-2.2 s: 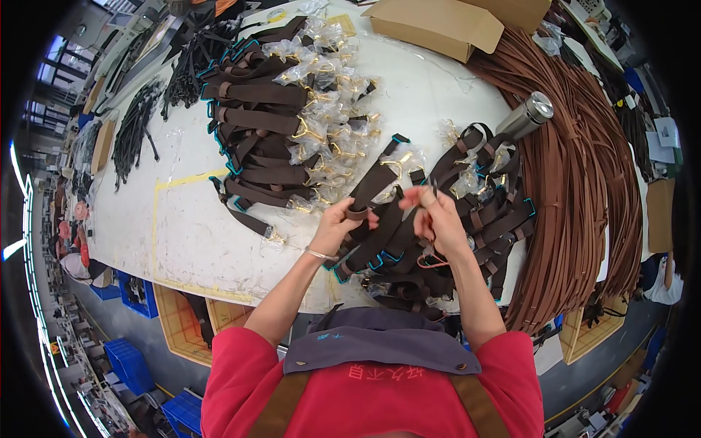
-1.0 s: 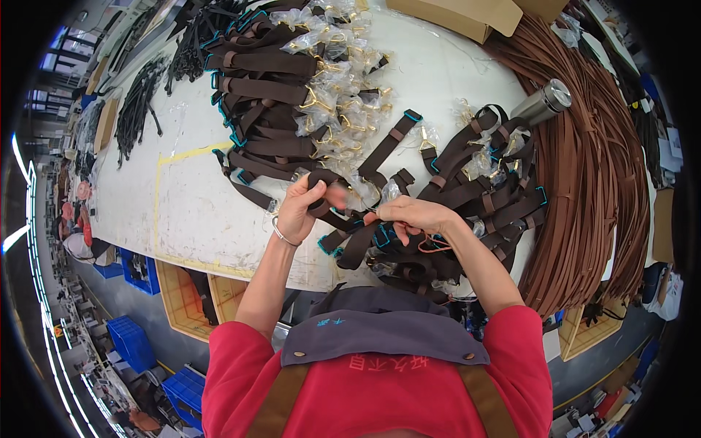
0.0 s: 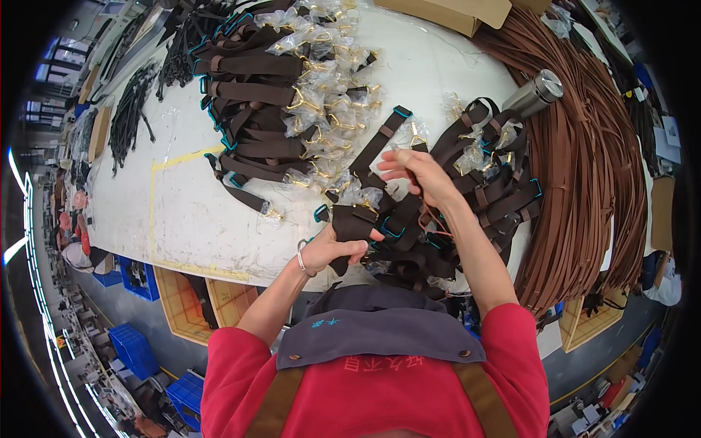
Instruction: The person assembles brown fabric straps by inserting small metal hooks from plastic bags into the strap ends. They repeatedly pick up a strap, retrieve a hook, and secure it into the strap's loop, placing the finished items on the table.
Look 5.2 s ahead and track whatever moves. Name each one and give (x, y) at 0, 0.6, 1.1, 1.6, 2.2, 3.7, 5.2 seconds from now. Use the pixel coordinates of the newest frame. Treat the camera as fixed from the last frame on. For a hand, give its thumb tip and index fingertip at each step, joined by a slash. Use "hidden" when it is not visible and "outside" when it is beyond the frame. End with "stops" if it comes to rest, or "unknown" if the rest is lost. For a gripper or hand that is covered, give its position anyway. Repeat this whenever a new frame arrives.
thread snips with orange cord: (412, 175) (362, 209) (363, 207) (380, 217) (414, 180) (381, 218) (381, 238)
bunch of brown straps with hooks: (350, 224) (312, 205) (314, 206) (296, 187) (352, 204) (308, 280) (307, 182)
left hand: (366, 241)/(379, 232) (321, 190)/(338, 194) (326, 194)/(341, 194) (311, 184)/(319, 191) (357, 216)/(350, 204) (307, 284)/(321, 277) (331, 189)/(326, 190)
right hand: (398, 154)/(386, 162) (365, 213)/(363, 216) (370, 214)/(364, 206) (387, 221)/(382, 209) (413, 172)/(403, 175) (383, 222)/(378, 216) (383, 235)/(376, 239)

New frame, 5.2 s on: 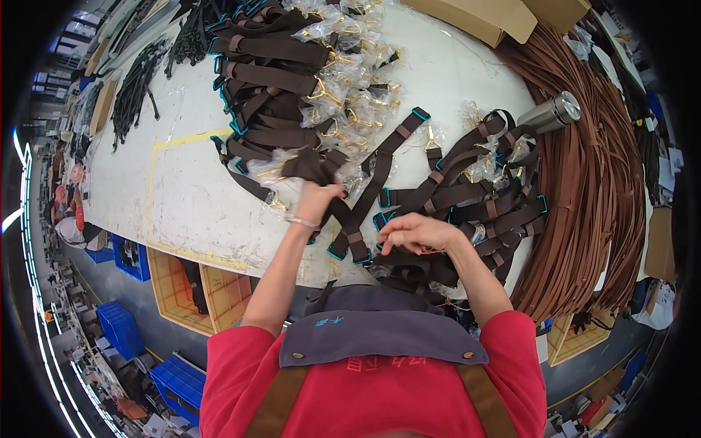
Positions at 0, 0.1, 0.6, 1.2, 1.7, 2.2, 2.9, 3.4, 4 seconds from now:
thread snips with orange cord: (389, 240) (402, 220) (432, 182) (382, 237) (391, 240) (391, 254) (417, 291) (431, 294) (492, 284)
bunch of brown straps with hooks: (317, 175) (354, 176) (338, 194) (193, 156) (281, 45) (271, 66) (271, 66) hidden hidden
brown strap with teal buckle and gold hook: (249, 184) (249, 184) (249, 184) (249, 184) (249, 184) (247, 185) (220, 20) hidden hidden
brown strap with teal buckle and gold hook: (394, 140) (394, 140) (394, 140) (394, 140) (394, 140) (394, 140) (394, 140) (392, 144) (270, 194)
left hand: (342, 184)/(337, 185) (369, 188)/(358, 194) (346, 207)/(347, 178) (219, 165)/(203, 126) (297, 71)/(289, 11) (255, 196)/(263, 181) (210, 17)/outside (361, 164)/(363, 152) (172, 184)/(167, 174)
right hand: (392, 237)/(384, 240) (410, 216)/(400, 218) (424, 158)/(410, 162) (380, 234)/(372, 237) (390, 236)/(383, 230) (392, 256)/(383, 248) (420, 296)/(413, 281) (435, 298)/(428, 284) (499, 286)/(494, 273)

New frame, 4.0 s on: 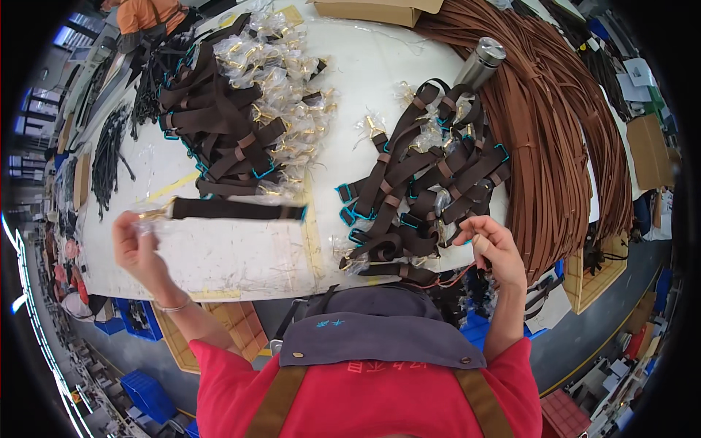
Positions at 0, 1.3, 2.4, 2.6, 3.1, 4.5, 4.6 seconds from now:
thread snips with orange cord: (464, 237) (453, 125) (407, 136) (421, 128) (478, 103) (387, 178) (388, 177)
brown strap with teal buckle and gold hook: (232, 209) (275, 167) stops
bunch of brown straps with hooks: hidden (392, 138) (372, 102) (378, 111) (361, 106) (303, 181) (306, 181)
left hand: (152, 220)/(146, 211) (403, 121)/(403, 123) (385, 85)/(385, 86) (401, 99)/(393, 96) (372, 102)/(372, 91) (304, 154)/(314, 159) (308, 154)/(318, 160)
right hand: (472, 236)/(464, 226) (459, 111)/(443, 111) (410, 136)/(406, 132) (421, 129)/(416, 129) (477, 84)/(468, 78) (386, 183)/(384, 177) (388, 183)/(386, 176)

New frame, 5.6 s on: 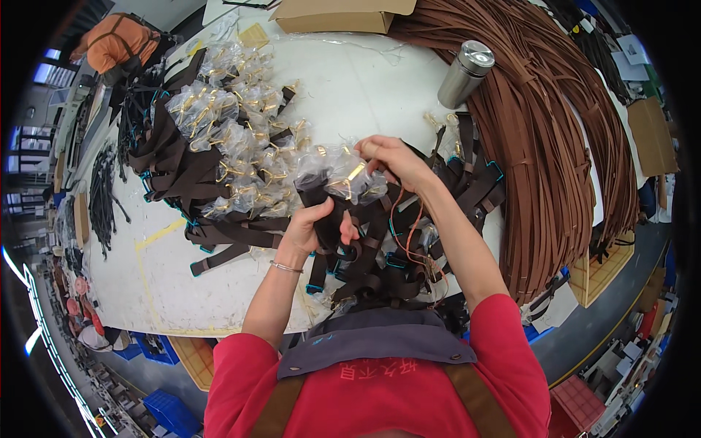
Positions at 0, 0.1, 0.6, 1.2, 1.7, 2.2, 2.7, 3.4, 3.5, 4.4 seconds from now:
thread snips with orange cord: (378, 164) (355, 189) (375, 205) (409, 210) (445, 231) (405, 171) (394, 173) (432, 199) (434, 203) (411, 195)
bunch of brown straps with hooks: (324, 214) (306, 215) (287, 206) (250, 175) (358, 99) (344, 121) stops
brown strap with teal buckle and gold hook: hidden hidden hidden (409, 150) (409, 150) (410, 155) (417, 150) (411, 152) (392, 122) (348, 124)
left hand: (327, 197)/(347, 205) (307, 202)/(325, 200) (292, 197)/(301, 196) (282, 177)/(271, 126) (379, 84)/(362, 77) (403, 146)/(391, 140) (415, 141)/(402, 141) (392, 142)/(405, 139) (293, 147)/(350, 113) (346, 201)/(352, 187)
right hand: (363, 148)/(358, 154) (352, 185)/(352, 193) (375, 211)/(372, 203) (411, 216)/(408, 200) (447, 236)/(448, 218) (405, 170)/(404, 173) (389, 172)/(398, 171) (431, 205)/(433, 184) (435, 210)/(438, 196) (413, 195)/(406, 195)

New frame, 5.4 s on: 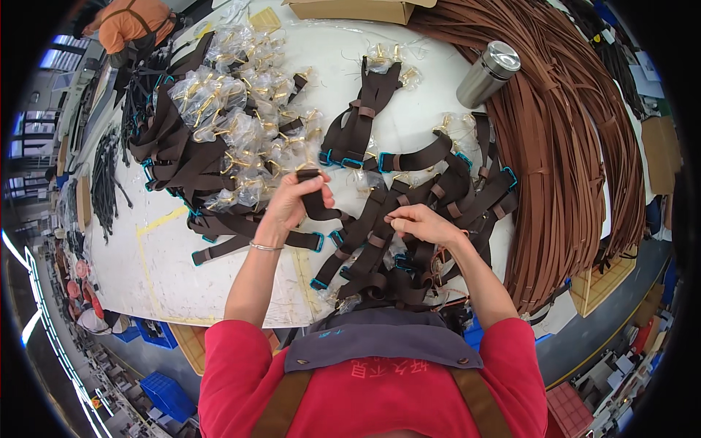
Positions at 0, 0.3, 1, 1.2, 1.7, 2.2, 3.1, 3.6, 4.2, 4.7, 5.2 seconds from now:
thread snips with orange cord: (392, 220) (407, 210) (370, 229) (384, 235) (435, 216) (396, 193) (392, 225) (399, 233) (439, 174) (375, 234) (397, 252)
bunch of brown straps with hooks: (314, 200) (343, 211) (312, 220) (316, 212) (365, 230) (362, 237) (309, 226) (362, 230) (356, 228) (299, 218) (350, 107)
left hand: (321, 181)/(325, 177) (370, 211)/(361, 198) (317, 193)/(323, 190) (323, 180)/(317, 182) (404, 224)/(393, 200) (344, 246)/(360, 225) (285, 192)/(294, 193) (391, 220)/(386, 209) (369, 233)/(371, 213) (260, 203)/(280, 181) (369, 87)/(340, 72)
right hand: (393, 222)/(387, 221) (407, 207)/(396, 210) (373, 230)/(367, 235) (388, 240)/(379, 239) (445, 211)/(424, 216) (390, 174)/(378, 183) (391, 229)/(388, 228) (403, 234)/(390, 237) (439, 160)/(425, 167) (370, 234)/(369, 246) (395, 247)/(388, 251)

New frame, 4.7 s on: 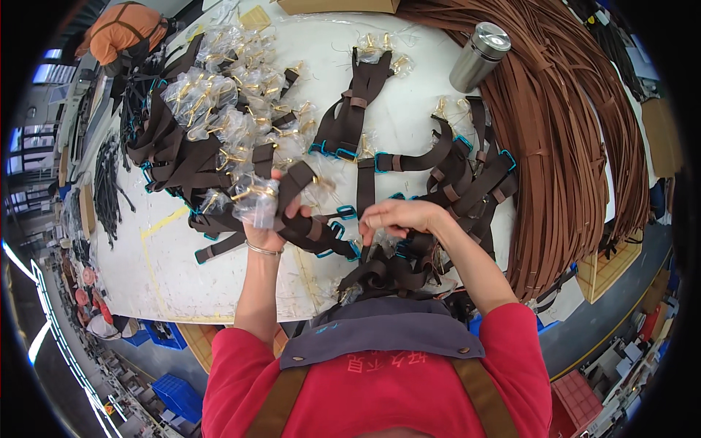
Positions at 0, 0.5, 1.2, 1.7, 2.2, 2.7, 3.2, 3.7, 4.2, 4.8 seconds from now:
thread snips with orange cord: (373, 222) (395, 240) (419, 189) (417, 153) (456, 197) (440, 224) (426, 260) (395, 253) (328, 264) (350, 274)
bunch of brown straps with hooks: (294, 208) (344, 98) (353, 117) stops
brown strap with teal buckle and gold hook: (366, 192) (366, 192) (369, 205) (313, 178) (323, 102) (311, 110) stops
brown strap with teal buckle and gold hook: hidden hidden hidden (361, 271) (361, 271) (361, 271) (350, 273) (294, 289) (285, 302) (257, 315)
left hand: (255, 196)/(274, 173) (362, 76)/(332, 63) (382, 189)/(358, 171) (322, 191)/(313, 146) (348, 88)/(339, 66) (356, 246)/(349, 255) (326, 267)/(338, 255) (280, 262)/(277, 255) (268, 277)/(262, 251) (218, 287)/(205, 267)
right hand: (368, 223)/(367, 235) (393, 235)/(387, 239) (414, 174)/(402, 181) (414, 153)/(409, 160) (457, 192)/(449, 188) (442, 227)/(439, 219) (421, 266)/(428, 259) (392, 250)/(386, 250) (318, 261)/(314, 270) (352, 281)/(350, 270)

